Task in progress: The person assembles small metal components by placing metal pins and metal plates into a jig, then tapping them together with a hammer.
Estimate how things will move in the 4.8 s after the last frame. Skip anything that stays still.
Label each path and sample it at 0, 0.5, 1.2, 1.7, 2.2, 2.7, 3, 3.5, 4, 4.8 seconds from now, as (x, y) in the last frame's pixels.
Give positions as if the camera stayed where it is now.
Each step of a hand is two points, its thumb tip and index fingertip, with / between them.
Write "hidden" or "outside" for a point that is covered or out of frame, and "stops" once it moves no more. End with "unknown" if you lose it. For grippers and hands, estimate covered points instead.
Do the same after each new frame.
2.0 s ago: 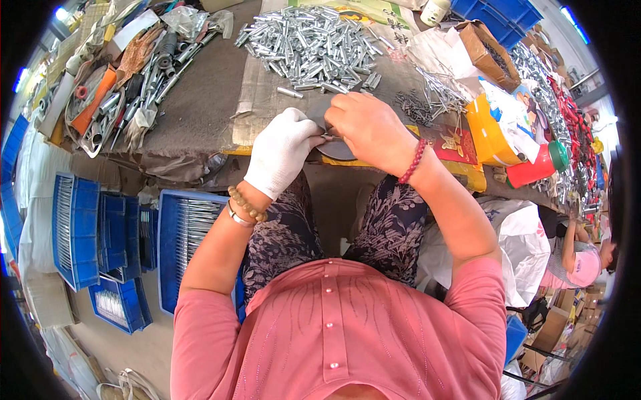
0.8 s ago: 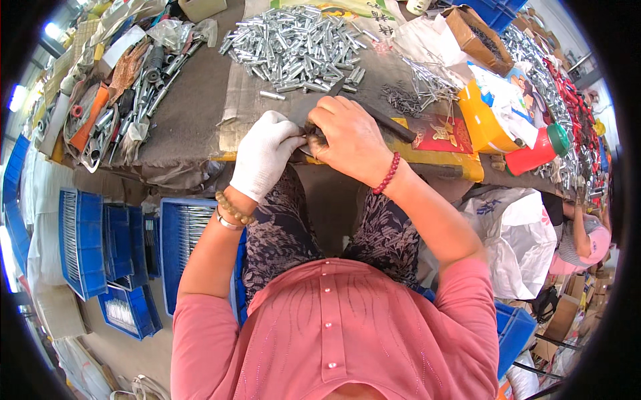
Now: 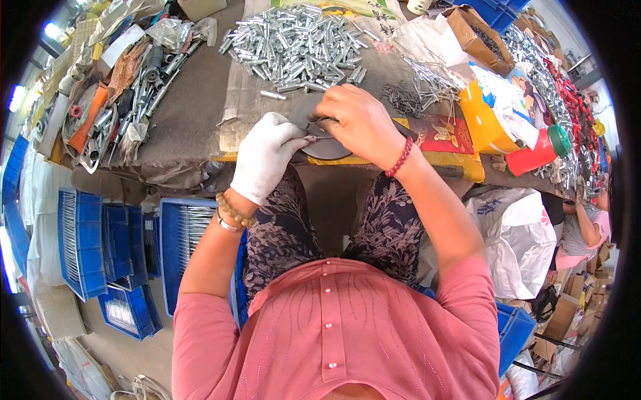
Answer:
dark-handled hammer: (379, 115) (379, 115) (379, 115) (379, 115) (379, 115) (379, 115) (379, 115) (360, 119) (360, 137) (355, 123)
silver socket with thin rod attached: (316, 138) (318, 137) (317, 137) (319, 138) (316, 135) (315, 133) (325, 135) (329, 136) (328, 138) (316, 155)
left hand: (301, 143)/(297, 139) (303, 142)/(299, 138) (305, 142)/(302, 137) (307, 142)/(305, 138) (307, 140)/(304, 134) (309, 141)/(304, 135) (309, 141)/(304, 138) (307, 142)/(304, 136) (307, 142)/(304, 137) (290, 156)/(289, 133)
right hand: (327, 124)/(322, 117) (339, 121)/(336, 109) (327, 129)/(313, 103) (325, 130)/(326, 100) (324, 136)/(310, 116) (326, 134)/(316, 116) (354, 125)/(347, 99) (382, 138)/(362, 117) (375, 147)/(362, 127) (336, 190)/(340, 184)

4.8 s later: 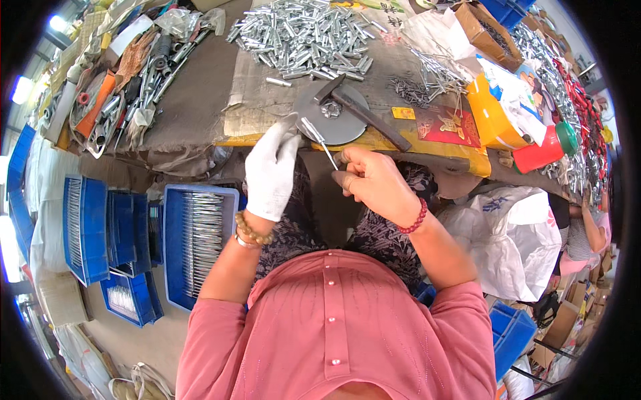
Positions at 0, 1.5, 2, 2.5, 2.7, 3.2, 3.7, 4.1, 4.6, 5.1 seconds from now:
silver socket with thin rod attached: (320, 142) (197, 200) hidden hidden hidden hidden hidden hidden hidden hidden
short silver metal socket: (278, 82) (278, 82) (278, 82) (276, 86) (280, 74) (305, 112) (312, 121) stops
thin silver metal rod: hidden hidden hidden hidden hidden hidden hidden (435, 101) (338, 128) (334, 128)
left hand: (294, 143)/(294, 119) (193, 198)/(187, 203) (248, 97)/(247, 88) (267, 90)/(267, 82) (273, 82)/(272, 73) (304, 113)/(303, 107) (307, 125)/(305, 117) (310, 129)/(307, 121) (311, 131)/(304, 127) (307, 132)/(303, 126)
right hand: (339, 178)/(343, 171) (367, 133)/(363, 121) (349, 155)/(345, 142) (445, 111)/(448, 99) (440, 89)/(450, 75) (440, 105)/(438, 96) (460, 105)/(457, 94) (436, 107)/(439, 97) (355, 132)/(351, 129) (348, 128)/(348, 131)

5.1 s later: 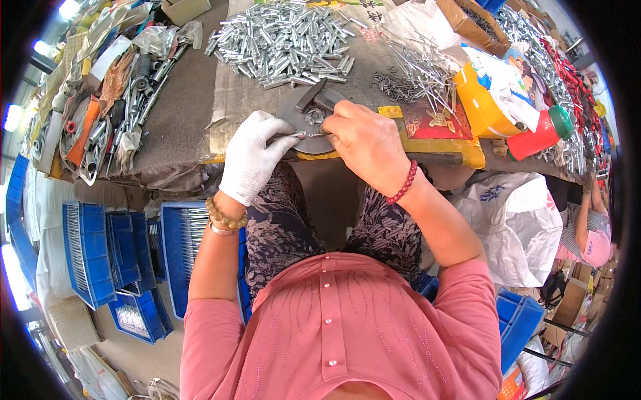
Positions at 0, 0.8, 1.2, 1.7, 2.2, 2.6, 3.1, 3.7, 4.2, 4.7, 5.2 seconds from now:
dark-handled hammer: (344, 111) (344, 111) (344, 111) (344, 111) (344, 111) (344, 111) (344, 111) (344, 111) (344, 111) (352, 114) (349, 125)
left hand: (293, 141)/(289, 135) (288, 144)/(288, 137) (293, 143)/(290, 139) (293, 140)/(291, 135) (291, 140)/(291, 135) (295, 138)/(291, 133) (272, 137)/(269, 132) (286, 135)/(282, 131) (294, 137)/(289, 134) stops
right hand: (335, 133)/(334, 136) (354, 108)/(353, 103) (373, 87)/(377, 81) (317, 127)/(320, 119) (313, 133)/(315, 123) (310, 134)/(312, 121) (295, 137)/(298, 132) (306, 134)/(310, 132) (316, 139)/(313, 128) (366, 129)/(361, 108) (360, 150)/(344, 119)

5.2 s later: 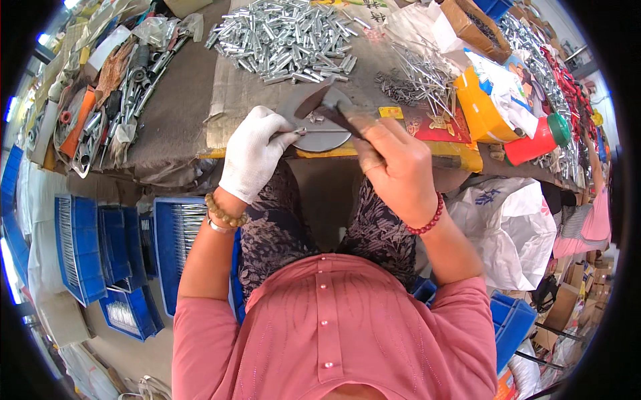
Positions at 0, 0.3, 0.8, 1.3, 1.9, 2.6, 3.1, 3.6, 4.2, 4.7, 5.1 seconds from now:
dark-handled hammer: (351, 124) (348, 130) (348, 139) (341, 145) (352, 107) (358, 111) (358, 107) (342, 137) (346, 111) stops
short silver metal socket: (298, 131) (297, 131) (297, 133) (296, 132) (295, 132) (293, 134) (296, 132) (294, 133) (297, 135) (300, 135) (272, 145)
thin silver metal rod: (327, 131) (326, 131) (328, 126) (330, 120) (325, 129) (317, 134) (329, 134) (324, 134) (327, 133) (316, 163) (291, 179)
left hand: (292, 138)/(288, 132) (292, 138)/(288, 132) (291, 137)/(286, 132) (288, 136)/(284, 132) (290, 137)/(285, 134) (288, 139)/(283, 134) (292, 137)/(286, 133) (290, 139)/(284, 132) (290, 141)/(284, 134) (289, 153)/(278, 127) (277, 163)/(258, 139)
right hand: (360, 150)/(346, 118) (362, 153)/(343, 125) (359, 153)/(342, 125) (355, 159)/(336, 136) (357, 117)/(351, 99) (342, 133)/(333, 125) (368, 116)/(359, 99) (363, 146)/(343, 128) (349, 135)/(343, 121) (327, 188)/(337, 182) (306, 199)/(307, 184)

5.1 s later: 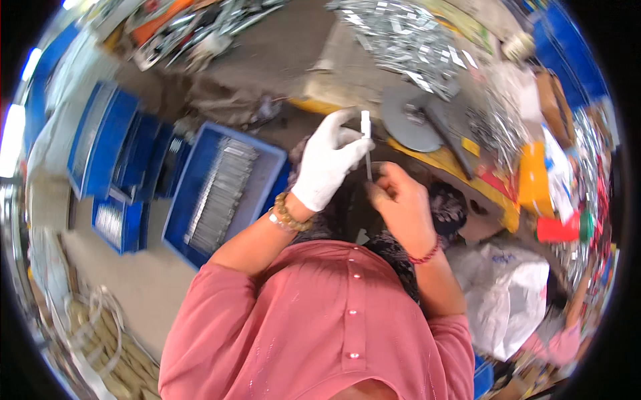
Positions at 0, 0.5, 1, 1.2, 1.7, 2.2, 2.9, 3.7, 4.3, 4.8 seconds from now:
short silver metal socket: (366, 124) (228, 158) hidden hidden hidden hidden hidden hidden hidden hidden
short silver metal socket: hidden hidden hidden hidden hidden (342, 48) (384, 125) (390, 128) stops
thin silver metal rod: hidden hidden hidden hidden hidden hidden (500, 153) (415, 139) stops
left hand: (367, 142)/(352, 112) (234, 161)/(225, 157) (221, 143)/(212, 146) (205, 110)/(205, 112) (362, 47)/(348, 27) (340, 58)/(343, 49) (388, 133)/(391, 123) (383, 130)/(382, 122) stops
right hand: (373, 186)/(379, 173) (432, 151)/(430, 138) (429, 155)/(428, 137) (417, 156)/(415, 142) (409, 160)/(408, 144) (442, 165)/(443, 149) (506, 152)/(508, 149) (432, 153)/(432, 154) (428, 150)/(427, 151) (457, 140)/(460, 132)

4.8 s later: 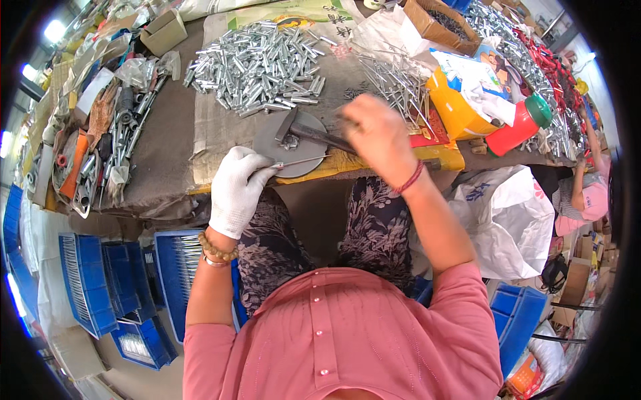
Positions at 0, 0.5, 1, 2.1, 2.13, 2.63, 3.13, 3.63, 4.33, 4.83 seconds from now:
thin silver metal rod: (304, 160) (303, 160) (301, 160) hidden hidden hidden hidden hidden (306, 160) (292, 156)
right hand: (345, 130)/(342, 122) (367, 112)/(369, 105) (348, 116)/(350, 108) (288, 160)/(270, 143) (287, 158)/(270, 142) (295, 156)/(280, 122) (282, 164)/(256, 145) (273, 168)/(251, 151) (324, 147)/(316, 135) (302, 176)/(298, 168)

